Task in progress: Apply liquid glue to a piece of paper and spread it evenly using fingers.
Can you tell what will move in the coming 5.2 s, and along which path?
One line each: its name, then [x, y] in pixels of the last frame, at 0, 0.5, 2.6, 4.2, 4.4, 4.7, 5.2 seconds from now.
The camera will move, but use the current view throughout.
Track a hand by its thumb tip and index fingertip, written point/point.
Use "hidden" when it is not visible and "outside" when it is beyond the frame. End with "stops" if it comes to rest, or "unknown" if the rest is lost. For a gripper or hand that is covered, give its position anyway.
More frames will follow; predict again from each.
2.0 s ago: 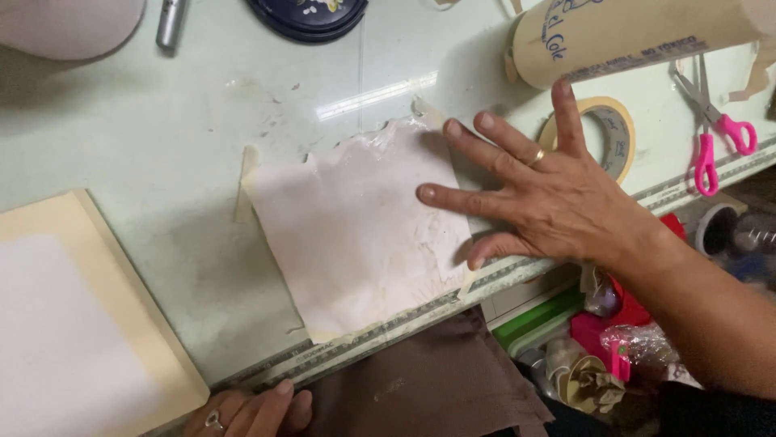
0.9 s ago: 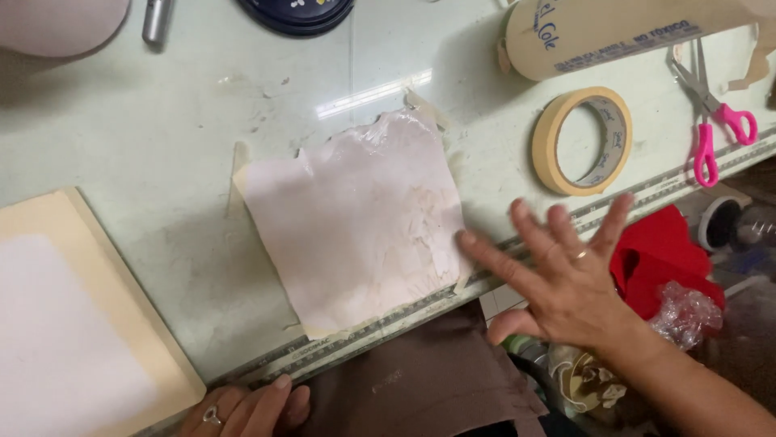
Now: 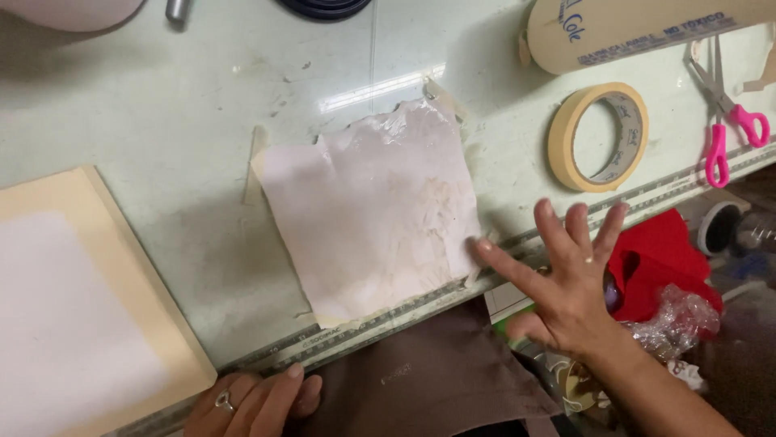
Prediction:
large white glue bottle: [643, 27] [643, 27] [643, 27] [643, 27] outside [599, 50] [524, 206]
right hand: [492, 351]/[468, 259] [467, 339]/[441, 247] [406, 184]/[394, 81] outside outside [557, 153]/[538, 60] [528, 252]/[417, 212]

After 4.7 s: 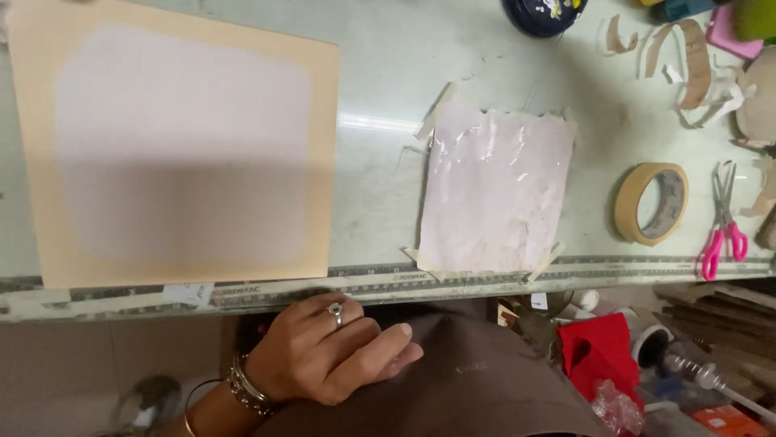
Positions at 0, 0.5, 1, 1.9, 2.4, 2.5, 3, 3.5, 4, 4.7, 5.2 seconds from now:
large white glue bottle: [696, 136] [631, 225] [680, 120] [648, 148] [718, 158] [723, 165] [639, 246] [634, 258] [692, 302] [701, 306] [745, 301]
left hand: [418, 350]/[408, 326] [473, 258]/[484, 220] [467, 131]/[482, 155] [416, 280]/[426, 264] [433, 300]/[429, 272] [428, 295]/[431, 275] [414, 289]/[424, 274] [411, 290]/[419, 277] [426, 292]/[428, 276] [437, 305]/[440, 274] [446, 309]/[451, 285]
right hand: [648, 196]/[664, 123] [640, 247]/[594, 181] [695, 108]/[639, 83] [625, 163]/[672, 85] [676, 178]/[744, 133] [650, 200]/[741, 136] [641, 265]/[584, 226] [616, 284]/[584, 239] [664, 325]/[667, 275] [671, 303]/[699, 277] [692, 328]/outside

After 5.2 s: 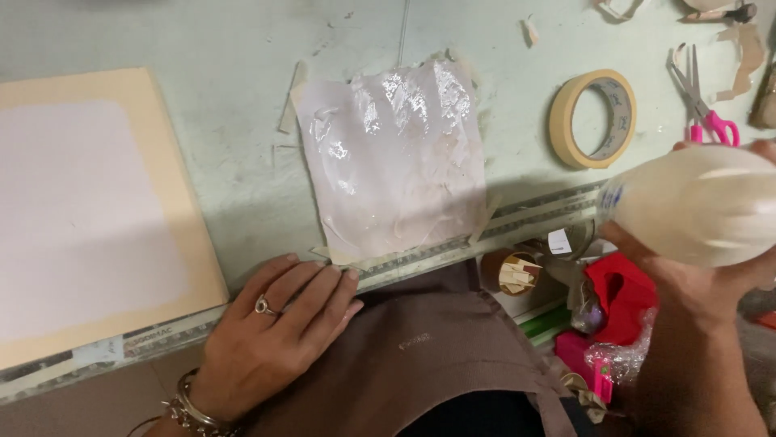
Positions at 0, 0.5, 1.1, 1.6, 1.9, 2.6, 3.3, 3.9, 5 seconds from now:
large white glue bottle: [694, 204] [670, 65] [629, 35] stops
narrow masking tape strip: [481, 222] [481, 222] [481, 222] [481, 222] [487, 219] [611, 176] [568, 199] stops
left hand: [362, 299]/[352, 276] [418, 282]/[411, 244] [457, 168]/[472, 158] [458, 177]/[483, 168] [458, 160]/[471, 181] [454, 161]/[471, 174] [450, 174]/[447, 200] [444, 170]/[447, 197] [451, 190]/[441, 206]
right hand: [645, 248]/[737, 149] [591, 93]/[726, 40] [609, 128]/[673, 98] [482, 237]/[490, 228] [503, 235]/[509, 228] [628, 202]/[624, 204] [445, 296]/[459, 218] [500, 283]/[482, 216] [449, 304]/[449, 228]

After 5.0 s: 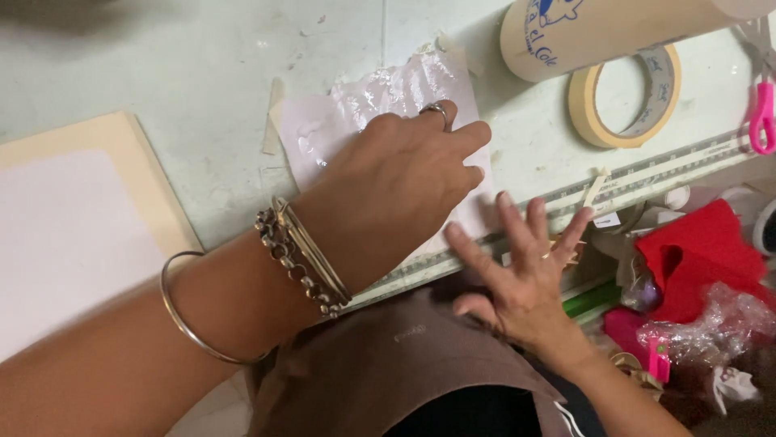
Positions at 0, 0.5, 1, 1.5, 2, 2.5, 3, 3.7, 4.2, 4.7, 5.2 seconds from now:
short masking tape piece: [452, 47] [452, 47] [452, 47] [452, 47] [452, 47] [452, 47] [452, 47] [436, 36] hidden hidden hidden
left hand: [449, 191]/[437, 211] [431, 218]/[429, 209] [451, 189]/[457, 188] [448, 202]/[456, 196] [447, 185]/[437, 198] [444, 200]/[441, 184] [458, 219]/[470, 165] [455, 218]/[469, 160] [458, 216]/[471, 173] [452, 176]/[445, 157] [438, 219]/[472, 169]
right hand: [457, 310]/[455, 227] [446, 310]/[446, 223] [428, 260]/[432, 209] [415, 299]/[398, 239] [410, 330]/[392, 262] [470, 310]/[452, 240] [488, 126]/[491, 72] [447, 28]/outside [460, 37]/outside [487, 49]/outside [461, 29]/outside

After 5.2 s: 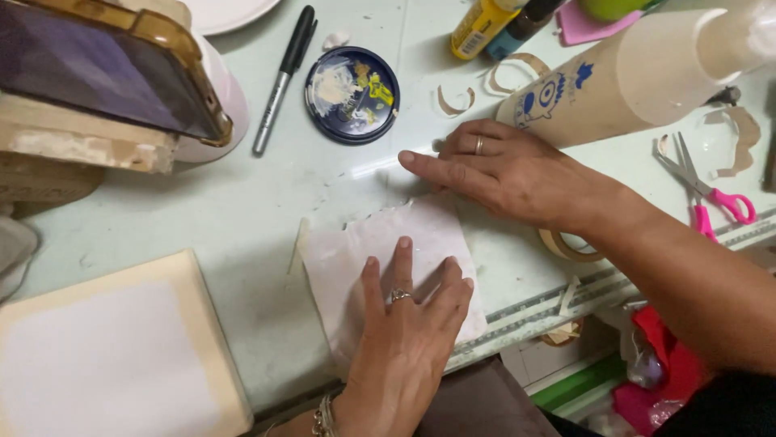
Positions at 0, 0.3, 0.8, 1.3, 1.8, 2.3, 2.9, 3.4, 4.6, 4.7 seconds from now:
short masking tape piece: hidden [464, 192] [515, 212] hidden hidden hidden hidden hidden hidden hidden
left hand: [441, 324]/[468, 280] [440, 326]/[467, 278] [446, 332]/[471, 279] [454, 328]/[472, 278] [453, 326]/[467, 276] [460, 327]/[466, 282] [452, 318]/[453, 284] stops
right hand: [454, 180]/[412, 158] [505, 187]/[462, 150] [530, 209]/[559, 159] [455, 255]/[447, 192] [460, 266]/[449, 198] [441, 264]/[404, 210] [376, 313]/[319, 261] [404, 294]/[354, 229] [315, 237]/[272, 220] [302, 254]/[247, 242]

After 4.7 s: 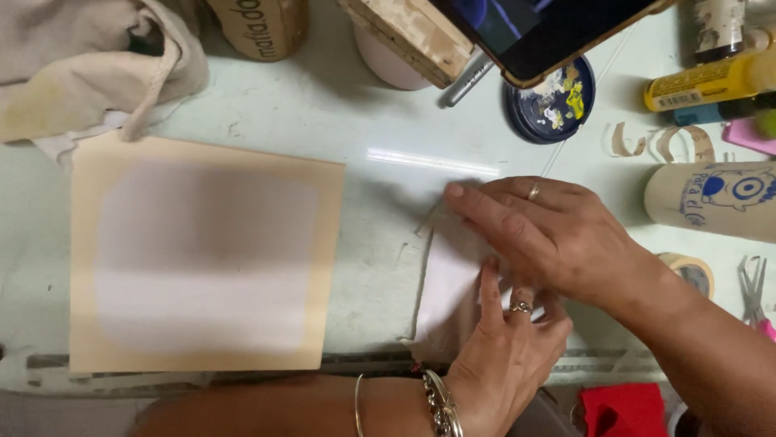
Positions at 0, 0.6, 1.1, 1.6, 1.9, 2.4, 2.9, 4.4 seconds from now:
long masking tape strip: [429, 220] [429, 220] [429, 220] [429, 220] [429, 220] [450, 190] [448, 191] [515, 147]
left hand: [538, 339]/[544, 306] [534, 295]/[544, 270] [552, 306]/[557, 246] [535, 346]/[549, 320] [531, 341]/[548, 313] [524, 344]/[550, 324] [532, 326]/[553, 309] [524, 353]/[549, 326]
right hand: [477, 220]/[457, 186] [456, 229]/[384, 214] [450, 237]/[388, 219] [488, 186]/[473, 132] [469, 188]/[458, 131] [436, 237]/[413, 189] [453, 235]/[418, 192] [535, 147]/[570, 92]

